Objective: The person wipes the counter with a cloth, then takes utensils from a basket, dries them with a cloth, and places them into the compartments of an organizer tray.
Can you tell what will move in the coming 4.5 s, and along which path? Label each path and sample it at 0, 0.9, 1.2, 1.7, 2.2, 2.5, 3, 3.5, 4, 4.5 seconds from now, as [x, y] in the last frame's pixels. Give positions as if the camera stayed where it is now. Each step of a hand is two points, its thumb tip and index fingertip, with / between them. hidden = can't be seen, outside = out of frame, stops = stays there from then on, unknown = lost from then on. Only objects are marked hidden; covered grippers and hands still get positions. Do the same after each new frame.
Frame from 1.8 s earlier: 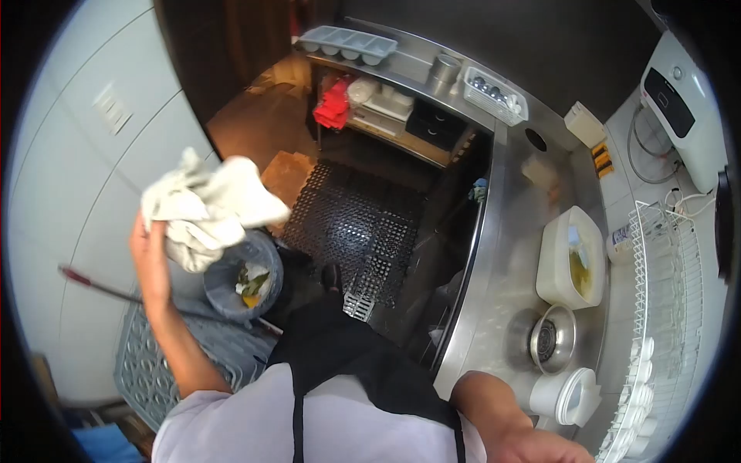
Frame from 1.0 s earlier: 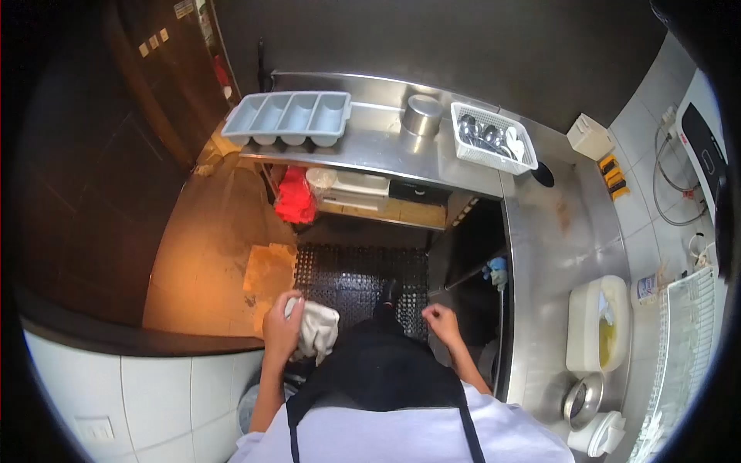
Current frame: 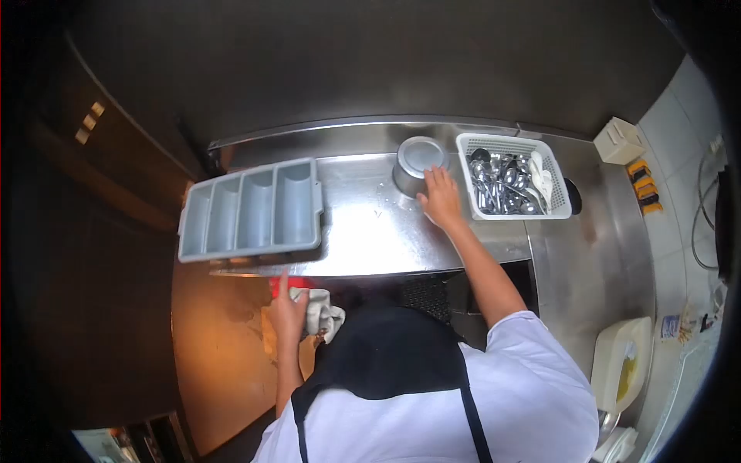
white drying towel: [321, 314] [300, 275] [301, 275] [348, 262] [334, 268] [324, 269] [319, 285] [315, 269] [234, 312] [242, 314]
gray four-compartment cutlery tray: [250, 212] [258, 215] [260, 213] [267, 210] [261, 212] [262, 209] [264, 221] [310, 218] [297, 221] [297, 221]
steel pot: [419, 164] [435, 198] [439, 211] [446, 240] [445, 240] [457, 249] [456, 230] [298, 110] [214, 180] [232, 187]
left hand: [305, 292]/[287, 273] [284, 241]/[296, 251] [292, 243]/[303, 254] [349, 253]/[348, 254] [333, 250]/[331, 246] [316, 249]/[302, 229] [329, 262]/[321, 250] [342, 272]/[345, 245] [241, 301]/[236, 295] [238, 305]/[235, 301]
right hand: [421, 195]/[428, 172] [438, 208]/[459, 198] [442, 225]/[458, 218] [473, 265]/[466, 269] [460, 269]/[452, 271] [469, 272]/[462, 273] [495, 240]/[491, 238] [317, 111]/[318, 109] [226, 163]/[225, 164] [246, 170]/[245, 172]

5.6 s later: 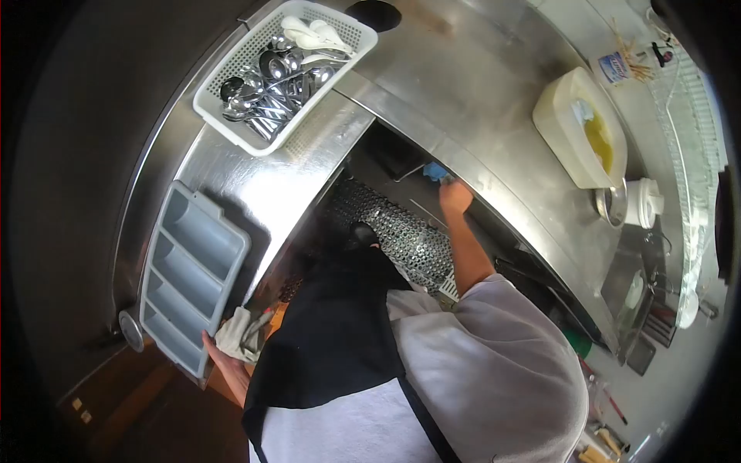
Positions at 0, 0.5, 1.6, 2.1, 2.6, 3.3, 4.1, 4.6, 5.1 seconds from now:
white drying towel: [239, 336] [245, 342] [253, 342] [254, 341] [253, 339] [255, 340] [251, 341] [261, 332] [274, 343]
gray four-compartment cutlery tray: [191, 278] [197, 286] [209, 288] [214, 290] [214, 289] [215, 288] [211, 281] [191, 276] [188, 271]
small gray-green rag: hidden hidden [177, 177] [274, 220] [179, 164] [214, 128] [415, 212] [447, 190] [446, 189]
left hand: [204, 330]/[223, 319] [208, 342]/[223, 329] [217, 338]/[230, 329] [219, 341]/[230, 331] [221, 340]/[232, 331] [222, 340]/[234, 332] [217, 340]/[231, 330] [206, 335]/[226, 327] [235, 348]/[245, 338]
right hand: [445, 180]/[455, 175] [449, 176]/[456, 168] [189, 170]/[179, 169] [296, 203]/[285, 209] [198, 171]/[188, 164] [220, 135]/[214, 126] [424, 209]/[424, 205] [450, 190]/[458, 187] [477, 187]/[477, 181]

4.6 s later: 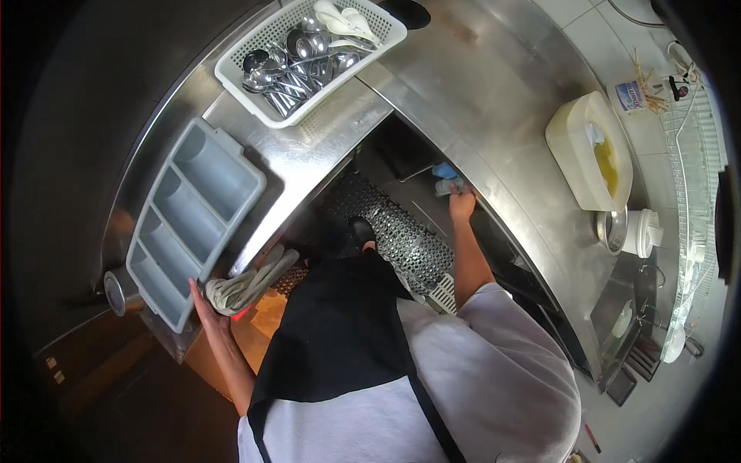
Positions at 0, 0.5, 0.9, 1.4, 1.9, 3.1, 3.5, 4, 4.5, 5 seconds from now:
white drying towel: [245, 286] [255, 301] [274, 293] [285, 278] [284, 284] [217, 317] [196, 315] [152, 347] [137, 343] [237, 272]
left hand: [190, 277]/[212, 274] [215, 297]/[228, 291] [237, 287]/[248, 282] [263, 275]/[260, 269] [268, 278]/[264, 269] [230, 328]/[218, 311] [174, 327]/[174, 309] [176, 337]/[183, 314] [184, 307]/[187, 289] [216, 276]/[215, 267]
right hand: [453, 186]/[461, 185] [480, 189]/[481, 184] [480, 181]/[481, 177] [463, 191]/[472, 190] [457, 197]/[463, 191] [214, 324]/[190, 297] [194, 287]/[196, 279] [161, 384]/[152, 380] [41, 293]/[44, 296] [293, 37]/[284, 38]

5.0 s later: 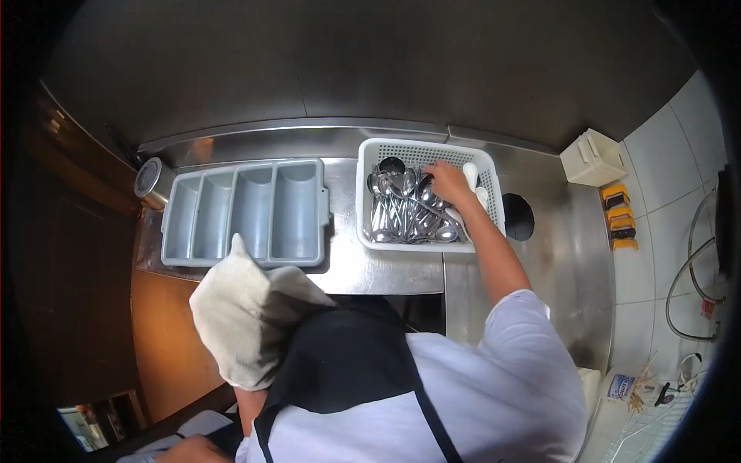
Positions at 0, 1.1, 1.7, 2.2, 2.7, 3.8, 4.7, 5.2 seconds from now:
white drying towel: [249, 315] [273, 279] [160, 302] [287, 264] [246, 321] [232, 309] [171, 339] [186, 329]
steel ladle: [433, 193] [222, 188] [34, 236] [214, 236] hidden [222, 240] [185, 225] [185, 225]
left hand: [233, 304]/[236, 293] [285, 256]/[279, 247] [128, 256]/[121, 245] [243, 294]/[227, 278] [258, 317]/[253, 314] [228, 292]/[231, 282] [161, 312]/[165, 305] [167, 318]/[168, 310]
right hand: [434, 180]/[428, 173] [307, 216]/[287, 202] [290, 295]/[304, 298] [321, 228]/[316, 221] [248, 268]/[237, 266] [214, 282]/[214, 286] [289, 223]/[288, 219] [397, 156]/[391, 154]

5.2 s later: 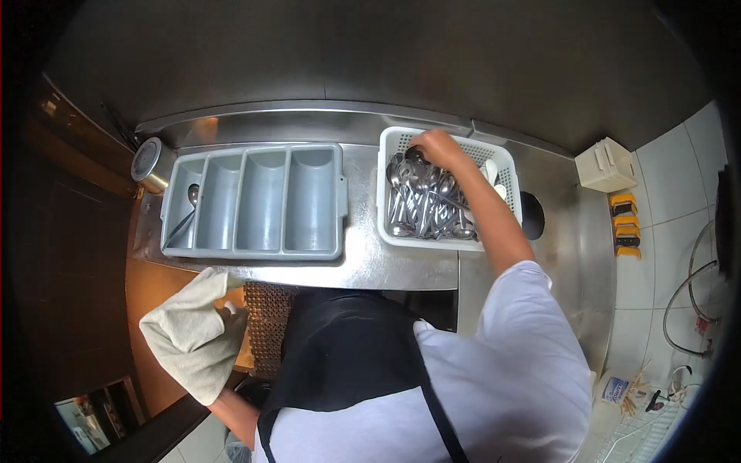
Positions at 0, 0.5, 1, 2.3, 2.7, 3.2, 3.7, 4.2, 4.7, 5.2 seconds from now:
white drying towel: [195, 336] [223, 332] [339, 260] [320, 279] [332, 278] [346, 256] [354, 248] [322, 263] [313, 268] [330, 254]
bunch of dark steel ladles: [415, 159] [464, 133] [379, 192] [317, 216] [333, 212] [353, 177] [360, 175] [319, 199] [307, 203] [337, 182]
steel ladle: hidden hidden hidden [498, 180] [486, 181] [515, 151] [366, 178] hidden hidden hidden
steel ladle: hidden hidden hidden hidden hidden hidden [508, 179] [462, 163] [492, 144] [494, 139]
bunch of white soup spoons: [493, 182] [493, 182] [493, 182] [476, 215] [465, 217] stops
left hand: [173, 325]/[173, 315] [213, 296]/[206, 279] [382, 252]/[363, 209] [339, 266]/[337, 250] [357, 256]/[354, 255] [361, 223]/[363, 231] [355, 199]/[368, 214] [316, 222]/[335, 224] [309, 226]/[330, 233] [333, 207]/[350, 221]
right hand: [421, 148]/[414, 145] [490, 119]/[484, 107] [396, 156]/[379, 147] [460, 193]/[477, 180] [495, 171]/[497, 167] [533, 131]/[532, 120] [395, 159]/[401, 150] [465, 162]/[461, 160] [500, 135]/[500, 131] [518, 120]/[523, 115]

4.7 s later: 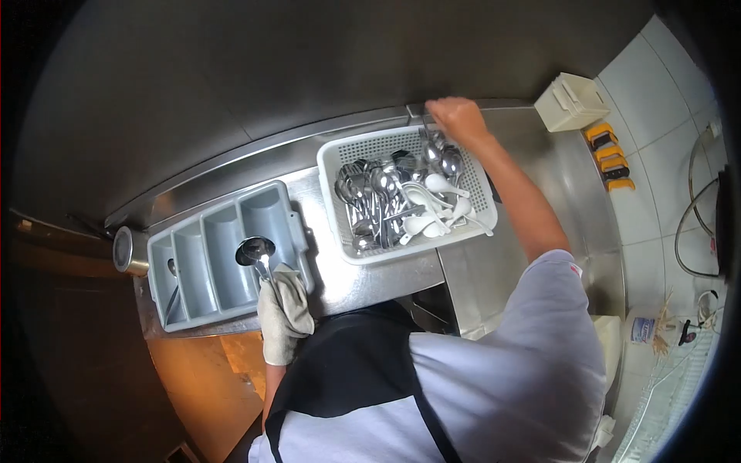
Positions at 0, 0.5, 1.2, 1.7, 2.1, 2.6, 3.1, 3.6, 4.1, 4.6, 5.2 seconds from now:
white drying towel: [284, 315] [293, 299] [305, 297] [284, 321] [286, 315] [306, 306] [261, 360] [218, 433] outside stops
bunch of dark steel ladles: [258, 257] [276, 229] [294, 235] [255, 269] [259, 257] [288, 249] [201, 327] outside outside outside outside
steel ladle: [426, 130] [406, 138] [295, 237] hidden hidden hidden hidden hidden hidden hidden hidden
steel ladle: hidden hidden [393, 166] [393, 163] [405, 106] [300, 263] hidden hidden hidden hidden hidden
left hand: [267, 277]/[288, 277] [281, 254]/[301, 263] [310, 272]/[310, 276] [264, 292]/[268, 291] [285, 283]/[299, 287] [284, 263]/[312, 268] [239, 330]/[254, 333] [178, 461]/[187, 458] outside outside outside
right hand: [435, 115]/[433, 111] [433, 101]/[435, 95] [291, 216]/[288, 201] [396, 152]/[396, 149] [431, 84]/[423, 71] [295, 224]/[283, 216] [278, 330]/[264, 320] [273, 395]/[268, 388] [263, 378]/[266, 375] [214, 428]/[215, 425] [228, 452]/[219, 451]

